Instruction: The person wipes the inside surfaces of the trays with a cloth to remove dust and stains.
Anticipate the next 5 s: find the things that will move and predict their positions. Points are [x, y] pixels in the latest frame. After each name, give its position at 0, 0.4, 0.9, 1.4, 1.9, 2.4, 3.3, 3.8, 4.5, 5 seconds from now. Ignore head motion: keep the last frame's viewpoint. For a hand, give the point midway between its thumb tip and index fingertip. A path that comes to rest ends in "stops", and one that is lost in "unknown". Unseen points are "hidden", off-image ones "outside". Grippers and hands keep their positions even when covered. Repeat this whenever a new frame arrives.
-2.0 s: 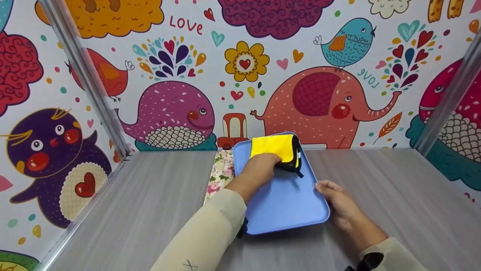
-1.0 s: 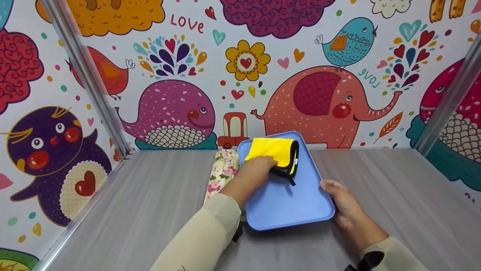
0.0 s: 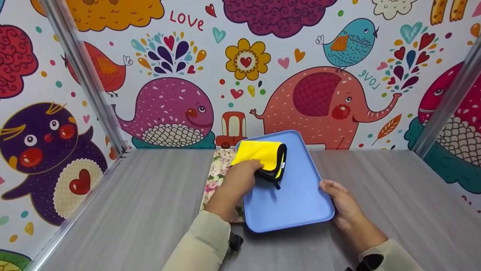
yellow cloth with black trim: [260, 159] [261, 160] [262, 162] [264, 160] [269, 162] [273, 164] [278, 167] [278, 169] [274, 169] [270, 167]
left hand: [259, 173] [260, 176] [263, 178] [265, 177] [270, 178] [274, 179] [279, 182] [278, 184] [274, 183] [270, 182]

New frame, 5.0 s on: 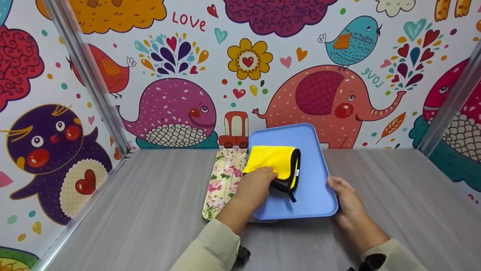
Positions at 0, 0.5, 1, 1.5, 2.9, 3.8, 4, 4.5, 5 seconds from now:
blue plastic tray: [291, 171] [292, 171] [293, 170] [292, 170] [291, 170] [292, 168] [294, 167] [296, 166] [298, 165]
yellow cloth with black trim: [273, 166] [273, 167] [275, 168] [278, 169] [293, 176] [294, 177] [293, 178] [287, 175] [281, 174]
left hand: [273, 181] [274, 182] [276, 184] [280, 186] [294, 192] [293, 194] [292, 194] [286, 194] [281, 192]

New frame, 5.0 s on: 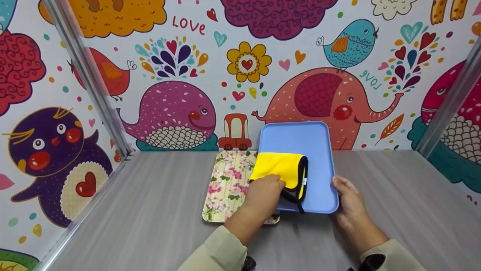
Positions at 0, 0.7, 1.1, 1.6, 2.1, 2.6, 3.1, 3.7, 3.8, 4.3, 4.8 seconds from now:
yellow cloth with black trim: [280, 175] [282, 176] [283, 176] [286, 177] [291, 179] [295, 182] [300, 185] [300, 186] [300, 186] [299, 186] [296, 186]
left hand: [281, 194] [285, 196] [287, 198] [290, 197] [295, 198] [297, 200] [303, 205] [302, 206] [302, 206] [299, 204] [296, 204]

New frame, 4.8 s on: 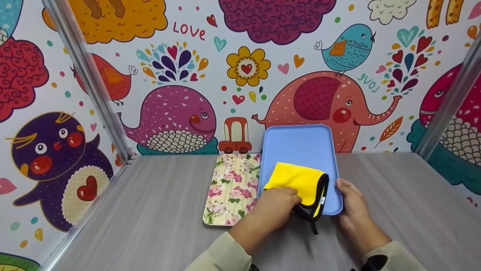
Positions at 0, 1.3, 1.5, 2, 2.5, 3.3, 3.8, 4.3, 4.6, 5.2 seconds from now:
yellow cloth with black trim: [296, 188] [289, 187] [290, 187] [292, 189] [296, 190] [305, 195] [305, 197] [304, 199] [303, 198] [298, 199]
left hand: [296, 207] [289, 205] [291, 206] [294, 210] [299, 212] [308, 217] [311, 220] [310, 221] [309, 221] [303, 219]

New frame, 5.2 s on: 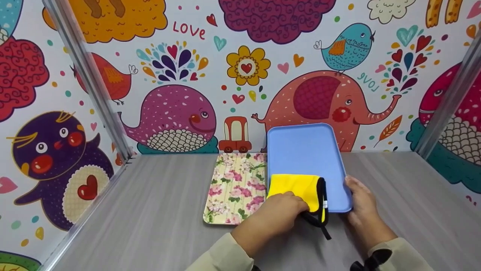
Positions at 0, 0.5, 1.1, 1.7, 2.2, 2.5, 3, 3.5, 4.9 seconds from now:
blue plastic tray: [307, 168] [311, 167] [315, 167] [319, 170] [320, 178] [320, 181] [319, 184] stops
yellow cloth with black trim: [298, 197] [296, 197] [298, 197] [275, 191] [262, 188] [256, 185] [241, 178] [210, 175] [180, 198]
left hand: [303, 218] [301, 217] [296, 200] [271, 190] [258, 189] [254, 185] [235, 178] [202, 174] [185, 219]
right hand: [345, 180] [348, 179] [351, 178] [354, 180] [353, 184] [353, 186] [356, 193] stops

